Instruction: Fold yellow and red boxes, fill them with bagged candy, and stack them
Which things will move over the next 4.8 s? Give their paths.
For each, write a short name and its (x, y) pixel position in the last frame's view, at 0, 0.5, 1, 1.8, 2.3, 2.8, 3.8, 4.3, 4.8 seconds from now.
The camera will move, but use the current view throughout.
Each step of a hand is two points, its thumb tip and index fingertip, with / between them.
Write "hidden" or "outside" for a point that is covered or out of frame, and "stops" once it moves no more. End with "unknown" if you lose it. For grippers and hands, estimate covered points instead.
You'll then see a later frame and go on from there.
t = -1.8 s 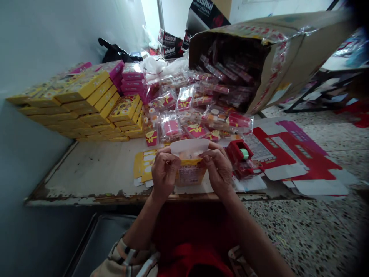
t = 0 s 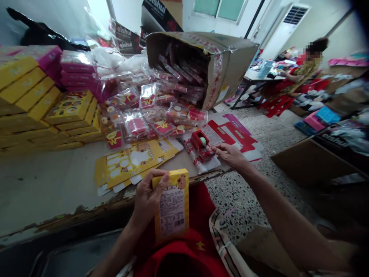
yellow candy box: (172, 205) (180, 208) (186, 210) (195, 221) (117, 145) (62, 97) (70, 102) stops
yellow candy box: (131, 161) (131, 161) (131, 161) (131, 161) (131, 161) (131, 161) (142, 148) (170, 178) (155, 178)
left hand: (166, 176)/(166, 177) (181, 183)/(177, 187) (191, 175)/(187, 183) (212, 202)/(200, 190) (74, 154)/(86, 140) (54, 119)/(59, 106) (135, 144)/(129, 150) (167, 180)/(170, 173) (166, 167)/(162, 167)
right hand: (213, 149)/(213, 152) (214, 150)/(215, 154) (218, 161)/(221, 161) (204, 192)/(195, 180) unknown

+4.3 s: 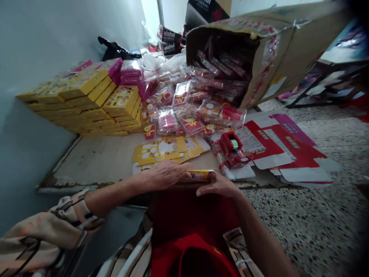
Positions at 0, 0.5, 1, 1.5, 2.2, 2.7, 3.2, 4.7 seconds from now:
yellow candy box: (189, 176) (175, 173) (188, 179) (187, 212) (190, 200) (187, 171) (192, 198) (174, 191)
left hand: (186, 177)/(190, 171) (187, 164)/(184, 164) (181, 164)/(174, 159) (175, 173)/(179, 176) (188, 165)/(186, 170) (187, 150)/(182, 147) (198, 170)/(192, 170) (167, 183)/(163, 164)
right hand: (193, 190)/(189, 181) (186, 172)/(184, 168) (196, 162)/(205, 142) (197, 171)/(192, 172) (201, 169)/(202, 170) (241, 151)/(244, 145) unknown

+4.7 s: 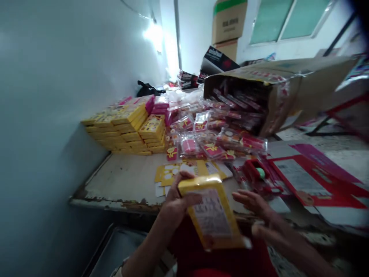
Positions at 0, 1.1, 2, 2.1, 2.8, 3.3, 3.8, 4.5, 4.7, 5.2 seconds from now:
yellow candy box: (212, 213) (128, 179) (171, 167) (178, 165) (220, 176) (210, 175) (210, 178) (210, 182) stops
clear bag of candy: (172, 146) (163, 150) (190, 139) (198, 144) hidden hidden hidden hidden hidden hidden
left hand: (207, 204)/(198, 184) (133, 191)/(132, 161) (181, 180)/(161, 154) (190, 183)/(173, 154) (214, 173)/(204, 164) (202, 171)/(201, 169) (206, 176)/(202, 171) (206, 186)/(205, 175) (207, 178)/(205, 172) (207, 178)/(205, 174)
right hand: (240, 217)/(234, 199) (163, 151)/(167, 154) (180, 161)/(182, 147) (207, 143)/(201, 140) (229, 175)/(241, 159) (225, 170)/(219, 172) (222, 177)/(214, 167) (224, 183)/(217, 173) (224, 179)/(218, 168) (226, 183)/(220, 175)

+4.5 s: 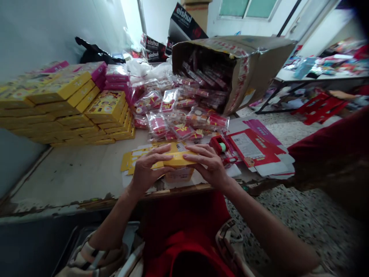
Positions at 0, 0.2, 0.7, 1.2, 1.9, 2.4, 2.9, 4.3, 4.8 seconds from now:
yellow candy box: (178, 165) (180, 166) (179, 166) (184, 169) (191, 213) (198, 213) (205, 219) (99, 96) (102, 100)
yellow candy box: (133, 160) (133, 160) (133, 160) (133, 160) (133, 160) (133, 160) (133, 160) (133, 160) (156, 156)
left hand: (174, 170)/(173, 159) (175, 161)/(173, 155) (175, 161)/(173, 157) (179, 157)/(172, 151) (189, 180)/(186, 185) (202, 179)/(200, 184) (212, 177)/(212, 186) (101, 120)/(105, 106) (154, 174)/(156, 151)
right hand: (191, 164)/(184, 155) (191, 160)/(185, 150) (193, 164)/(187, 157) (228, 145)/(224, 132) (234, 155)/(235, 159) (235, 165)/(237, 170) (227, 191)/(214, 175) unknown

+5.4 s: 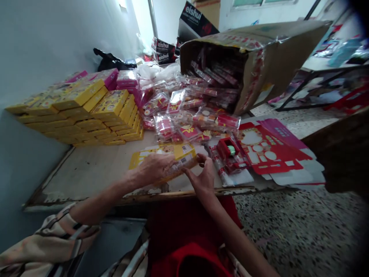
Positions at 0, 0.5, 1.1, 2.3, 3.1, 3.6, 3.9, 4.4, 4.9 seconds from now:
yellow candy box: (175, 164) (197, 178) (181, 171) (180, 210) (179, 208) (184, 189) (188, 190) (206, 202) (207, 220)
left hand: (176, 165)/(170, 168) (192, 186)/(197, 172) (192, 166)/(184, 164) (175, 178)/(177, 173) (180, 188)/(173, 184) (187, 165)/(183, 164) (193, 167)/(189, 166) (216, 170)/(207, 169) (235, 180)/(224, 182)
right hand: (185, 164)/(198, 153) (195, 193)/(190, 183) (195, 169)/(194, 163) (192, 175)/(190, 170) (188, 190)/(190, 184) (237, 157)/(241, 164) (239, 158)/(244, 163) (244, 172)/(249, 178) (238, 193)/(245, 197)

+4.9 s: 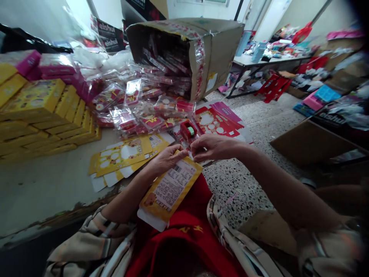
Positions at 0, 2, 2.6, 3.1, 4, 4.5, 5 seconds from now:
yellow candy box: (172, 189) (36, 193) (113, 150) (132, 148) (136, 150) (134, 149) (131, 152)
clear bag of candy: (123, 119) hidden (94, 96) (119, 121) hidden hidden hidden
left hand: (191, 152)/(186, 157) (24, 200)/(52, 159) (135, 157)/(93, 140) (151, 156)/(117, 135) (126, 151)/(116, 142) (124, 147)/(116, 142) (126, 147)/(124, 143)

